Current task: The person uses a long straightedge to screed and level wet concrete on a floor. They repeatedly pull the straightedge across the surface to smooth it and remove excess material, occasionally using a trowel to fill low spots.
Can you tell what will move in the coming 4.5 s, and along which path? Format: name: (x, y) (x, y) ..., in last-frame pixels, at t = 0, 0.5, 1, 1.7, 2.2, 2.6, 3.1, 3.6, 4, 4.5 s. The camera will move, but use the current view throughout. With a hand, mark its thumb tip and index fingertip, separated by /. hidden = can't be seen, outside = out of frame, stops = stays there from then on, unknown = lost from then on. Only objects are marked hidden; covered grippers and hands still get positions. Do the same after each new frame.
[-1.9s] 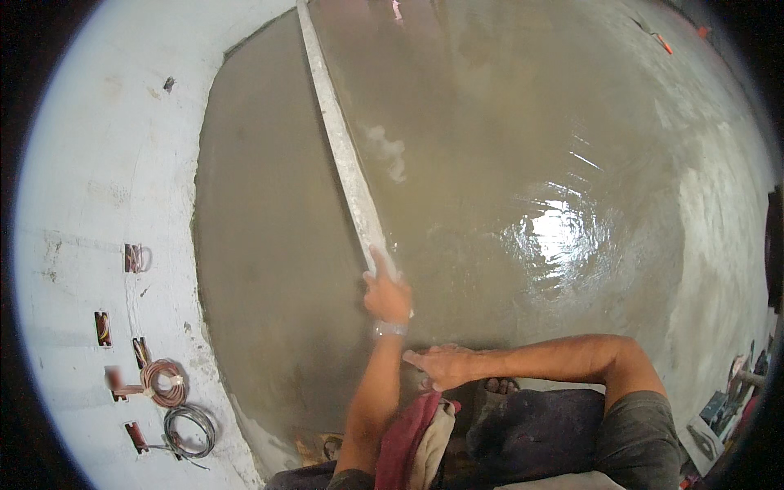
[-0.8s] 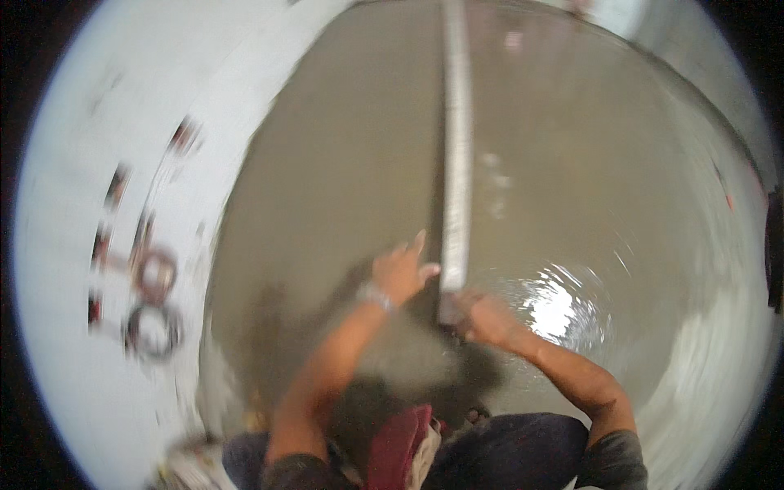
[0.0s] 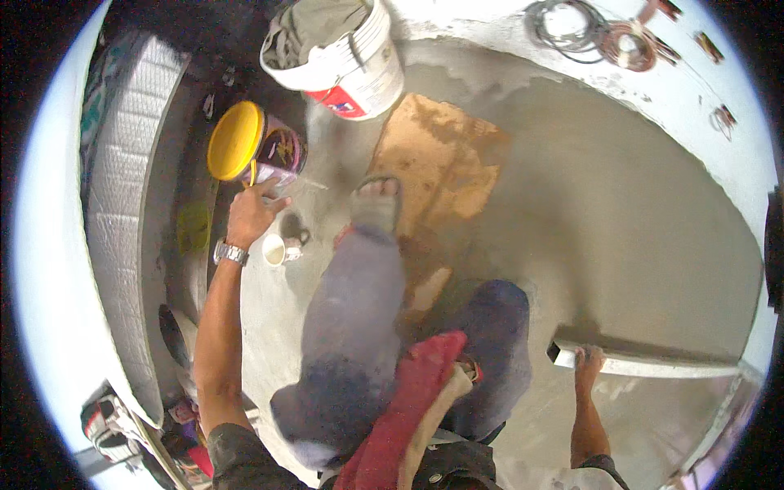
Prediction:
long aluminum straightedge: (655, 365) (636, 375) stops
white mug: (279, 250) (279, 250) (276, 247) (195, 172) (208, 141) stops
stained brown cardboard sheet: (431, 190) (431, 190) (431, 190) (431, 190) (431, 190) (387, 223) (378, 219) (436, 157) (437, 150) (435, 196)
left hand: (293, 201)/(284, 178) (339, 267)/(330, 255) (297, 246)/(312, 238) (204, 181)/(217, 177) (221, 163)/(221, 163) (338, 276)/(330, 269) (316, 247)/(319, 247) (317, 271)/(316, 259) (331, 315)/(330, 305) (332, 310)/(331, 298)
right hand: (579, 351)/(586, 349) (555, 317)/(562, 306) (449, 283)/(447, 268) (433, 290)/(433, 277) (444, 309)/(444, 293) (416, 318)/(413, 304) (431, 282)/(435, 270) (465, 188)/(470, 166) (449, 205)/(449, 189) (467, 198)/(478, 186)

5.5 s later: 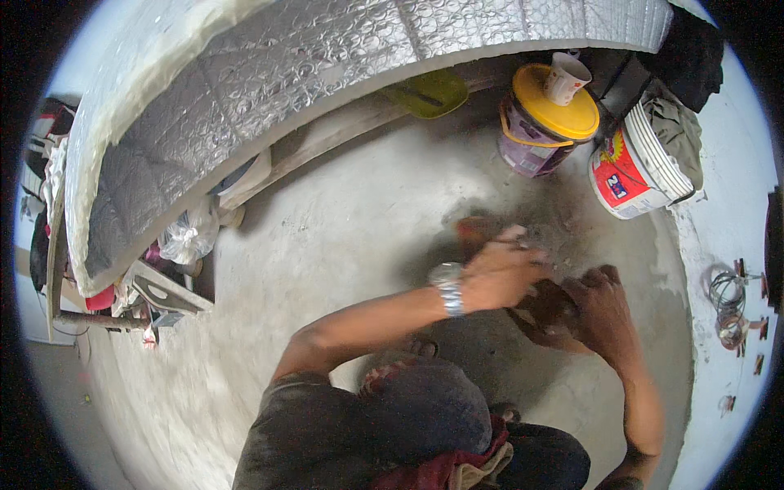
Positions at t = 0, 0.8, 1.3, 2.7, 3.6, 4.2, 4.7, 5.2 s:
stained brown cardboard sheet: (539, 300) (328, 160) (321, 151) hidden hidden hidden hidden hidden
left hand: (524, 298)/(550, 275) (293, 131)/(286, 127) (311, 140)/(304, 127) (487, 470)/(503, 459) (549, 485)/outside outside (567, 484)/(582, 472) (547, 483)/outside
right hand: (575, 313)/(570, 287) (572, 300)/(596, 262) (546, 346)/(573, 314) outside outside outside outside outside

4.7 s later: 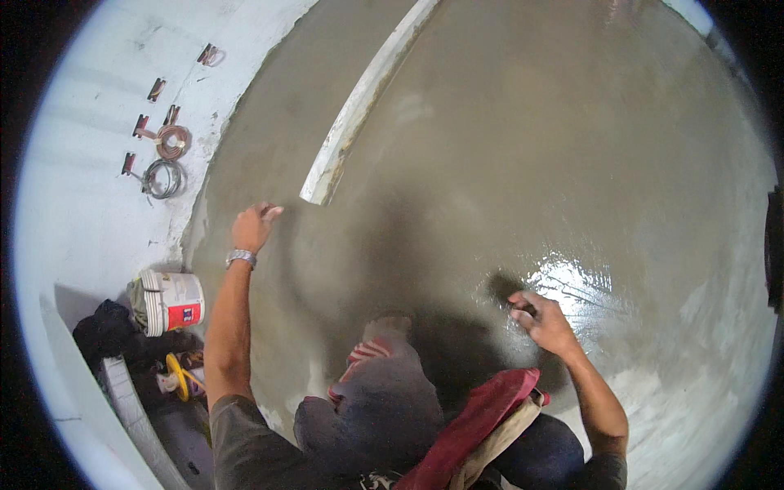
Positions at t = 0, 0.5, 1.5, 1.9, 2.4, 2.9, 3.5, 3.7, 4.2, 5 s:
long aluminum straightedge: (360, 98) (377, 64) (379, 82) (387, 77) (396, 76) (403, 87) (405, 101) (404, 106) (414, 105) (440, 86)
left hand: (278, 210)/(268, 204) (344, 178)/(329, 143) (352, 182)/(345, 145) (361, 182)/(354, 144) (370, 186)/(363, 147) (376, 197)/(370, 158) (388, 203)/(380, 161) (387, 211)/(379, 170) (397, 217)/(389, 173) (412, 219)/(405, 175)
right hand: (514, 314)/(514, 301) (535, 362)/(545, 349) (515, 370)/(525, 355) (514, 372)/(526, 355) (515, 371)/(527, 356) (517, 369)/(530, 353) (522, 371)/(533, 352) (523, 364)/(534, 345) (519, 355)/(532, 334) (538, 386)/(552, 366)

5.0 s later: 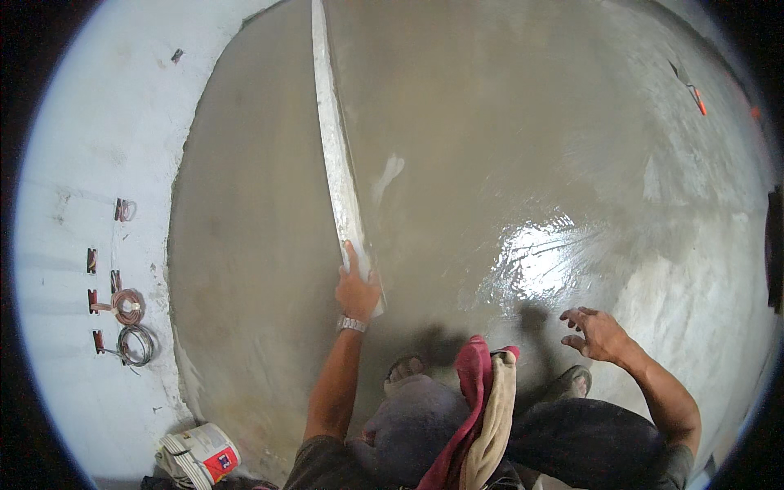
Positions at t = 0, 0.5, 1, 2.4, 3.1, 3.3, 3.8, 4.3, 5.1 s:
long aluminum straightedge: (334, 147) (345, 137) (353, 141) (363, 129) (372, 122) (382, 124) (387, 121) (380, 119) (379, 108)
left hand: (372, 276)/(345, 241) (380, 261)/(356, 226) (390, 257)/(364, 221) (406, 249)/(380, 212) (416, 249)/(389, 210) (422, 257)/(396, 217) (424, 255)/(398, 213) (422, 256)/(393, 216) (430, 261)/(402, 219)
right hand: (565, 342)/(566, 319) (581, 345)/(580, 325) (580, 344)/(579, 321) (575, 343)/(574, 321) (578, 347)/(579, 322) (583, 342)/(585, 315) (625, 300)/(624, 277) (687, 298)/(683, 273) (646, 284)/(642, 271)

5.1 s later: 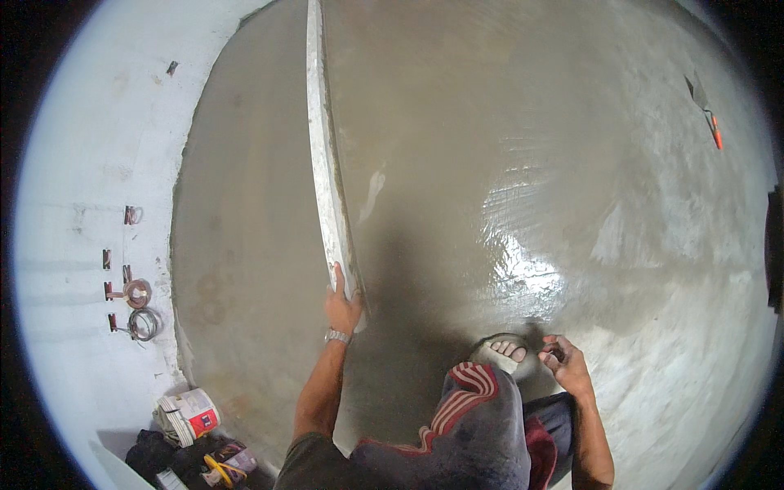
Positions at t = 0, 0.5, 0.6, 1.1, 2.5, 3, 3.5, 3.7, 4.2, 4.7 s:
long aluminum straightedge: (323, 159) (333, 168) (332, 169) (350, 171) (374, 144) (382, 142) (393, 150) (398, 151) (396, 151) (396, 126)
left hand: (358, 293)/(334, 262) (368, 289)/(344, 259) (370, 289)/(346, 257) (386, 285)/(364, 255) (421, 269)/(399, 235) (432, 265)/(408, 234) (447, 268)/(418, 236) (446, 261)/(414, 228) (429, 224)/(401, 190) (433, 228)/(410, 190)
right hand: (543, 355)/(547, 340) (539, 354)/(543, 338) (538, 352)/(542, 335) (543, 352)/(548, 335) (549, 353)/(555, 336) (546, 350)/(552, 334) (537, 353)/(543, 334) (508, 343)/(513, 321) (423, 309)/(435, 263) (434, 305)/(438, 259)

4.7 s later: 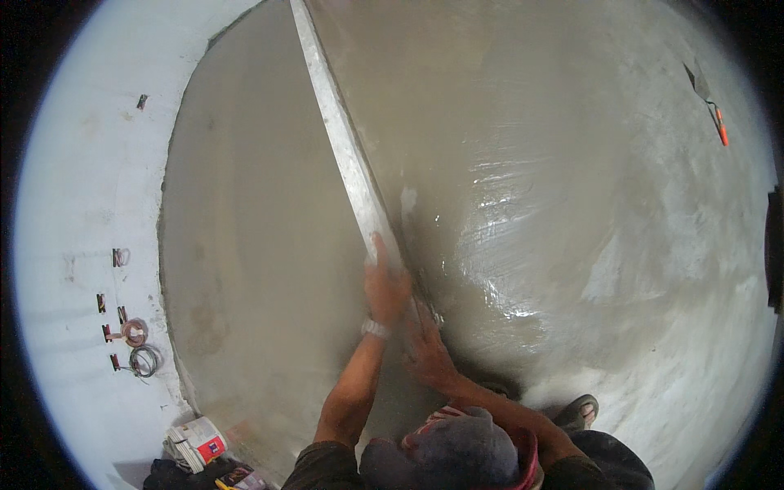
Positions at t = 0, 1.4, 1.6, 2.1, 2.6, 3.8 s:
long aluminum straightedge: (349, 159) (384, 152) (387, 146) (399, 148) (417, 147) (444, 119)
left hand: (402, 271)/(371, 233) (441, 254)/(407, 216) (445, 249)/(410, 210) (457, 248)/(423, 209) (470, 245)/(435, 204) (484, 217)/(454, 175)
right hand: (408, 354)/(407, 309) (442, 345)/(441, 297) (445, 336)/(446, 288) (460, 340)/(462, 289) (469, 337)/(474, 284) (490, 304)/(497, 253)

